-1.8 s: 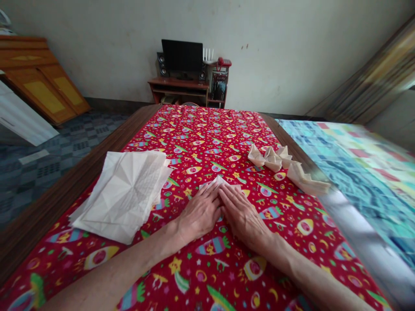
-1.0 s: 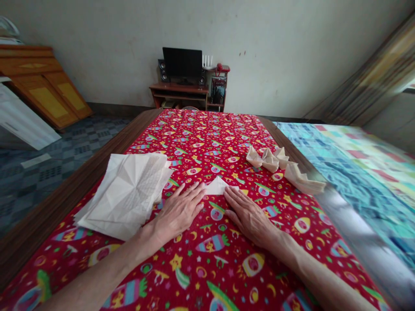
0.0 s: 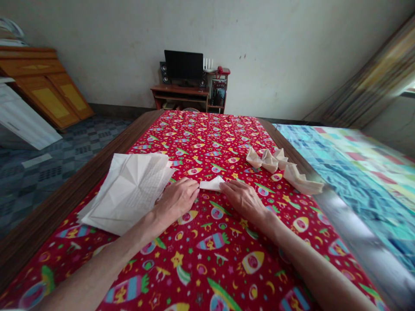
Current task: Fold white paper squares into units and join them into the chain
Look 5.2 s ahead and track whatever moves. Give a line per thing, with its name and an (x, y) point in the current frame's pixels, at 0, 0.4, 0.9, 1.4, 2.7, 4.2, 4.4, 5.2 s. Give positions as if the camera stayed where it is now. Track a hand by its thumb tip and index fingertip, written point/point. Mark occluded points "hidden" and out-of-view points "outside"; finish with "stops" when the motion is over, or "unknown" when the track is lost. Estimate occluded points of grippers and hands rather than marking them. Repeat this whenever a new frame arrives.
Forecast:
folded white paper: (216, 184) (212, 181) (216, 185) (219, 190) (218, 194) stops
left hand: (198, 189)/(200, 190) (206, 190)/(206, 193) (208, 183)/(209, 191) (208, 186)/(217, 180) (212, 199)/(217, 198) (211, 202)/(214, 197) (211, 201)/(215, 198) (211, 190)/(206, 193)
right hand: (226, 192)/(220, 189) (222, 188)/(222, 189) (223, 184)/(222, 186) (228, 188)/(225, 187) (228, 195)/(224, 194) (225, 201)/(220, 200) (225, 201)/(218, 200) (225, 191)/(230, 198)

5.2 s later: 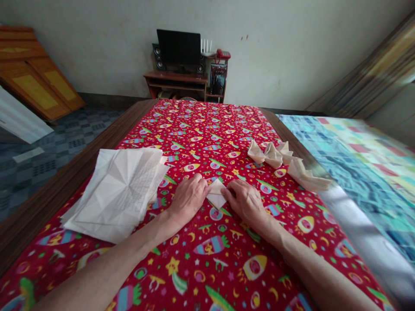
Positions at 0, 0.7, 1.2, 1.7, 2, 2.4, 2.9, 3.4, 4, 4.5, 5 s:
folded white paper: (217, 194) (216, 193) (219, 193) (217, 192) (216, 192) (217, 193) (221, 192) (219, 188) (223, 200) (219, 200) (222, 196)
left hand: (210, 187)/(204, 191) (205, 187)/(210, 182) (216, 207)/(222, 192) (212, 207)/(219, 192) (203, 206)/(210, 191) (204, 190)/(203, 193) (217, 187)/(212, 192) (215, 194)/(213, 185) (215, 206)/(221, 202) (210, 205)/(215, 211) (213, 202)/(214, 203)
right hand: (225, 189)/(230, 197) (224, 187)/(230, 193) (226, 188)/(228, 190) (235, 210)/(219, 195) (239, 209)/(224, 195) (236, 206)/(224, 198) (230, 195)/(223, 178) (231, 190)/(225, 189) (234, 201)/(225, 196) (224, 216)/(224, 209) (234, 206)/(228, 205)

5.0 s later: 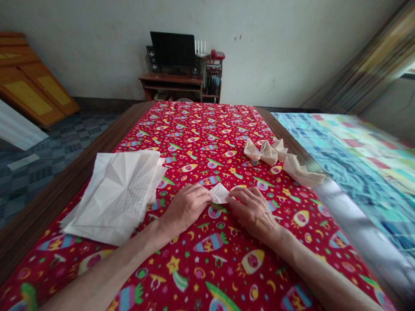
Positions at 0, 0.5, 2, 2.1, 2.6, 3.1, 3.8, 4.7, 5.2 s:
folded white paper: (219, 194) (219, 194) (221, 190) (221, 191) (219, 189) (219, 193) (221, 190) (217, 186) (216, 188)
left hand: (211, 200)/(213, 202) (210, 201)/(212, 202) (219, 213)/(226, 194) (219, 212)/(225, 194) (216, 213)/(223, 194) (204, 210)/(211, 195) (216, 190)/(212, 193) (219, 192)/(220, 190) (216, 190)/(215, 199)
right hand: (232, 203)/(226, 202) (229, 204)/(224, 203) (228, 194)/(231, 196) (230, 194)/(230, 194) (230, 211)/(218, 193) (240, 216)/(227, 198) (229, 199)/(230, 198) (217, 201)/(220, 199) (216, 201)/(224, 201)

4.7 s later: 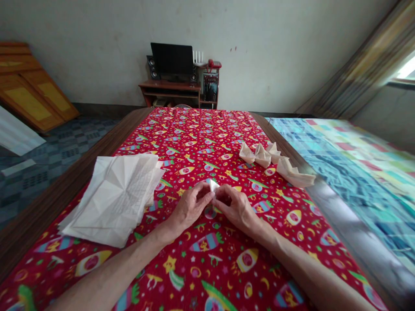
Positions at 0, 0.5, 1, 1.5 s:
left hand: (215, 193)/(216, 191) (211, 190)/(211, 200) (210, 191)/(209, 202) (211, 199)/(215, 198)

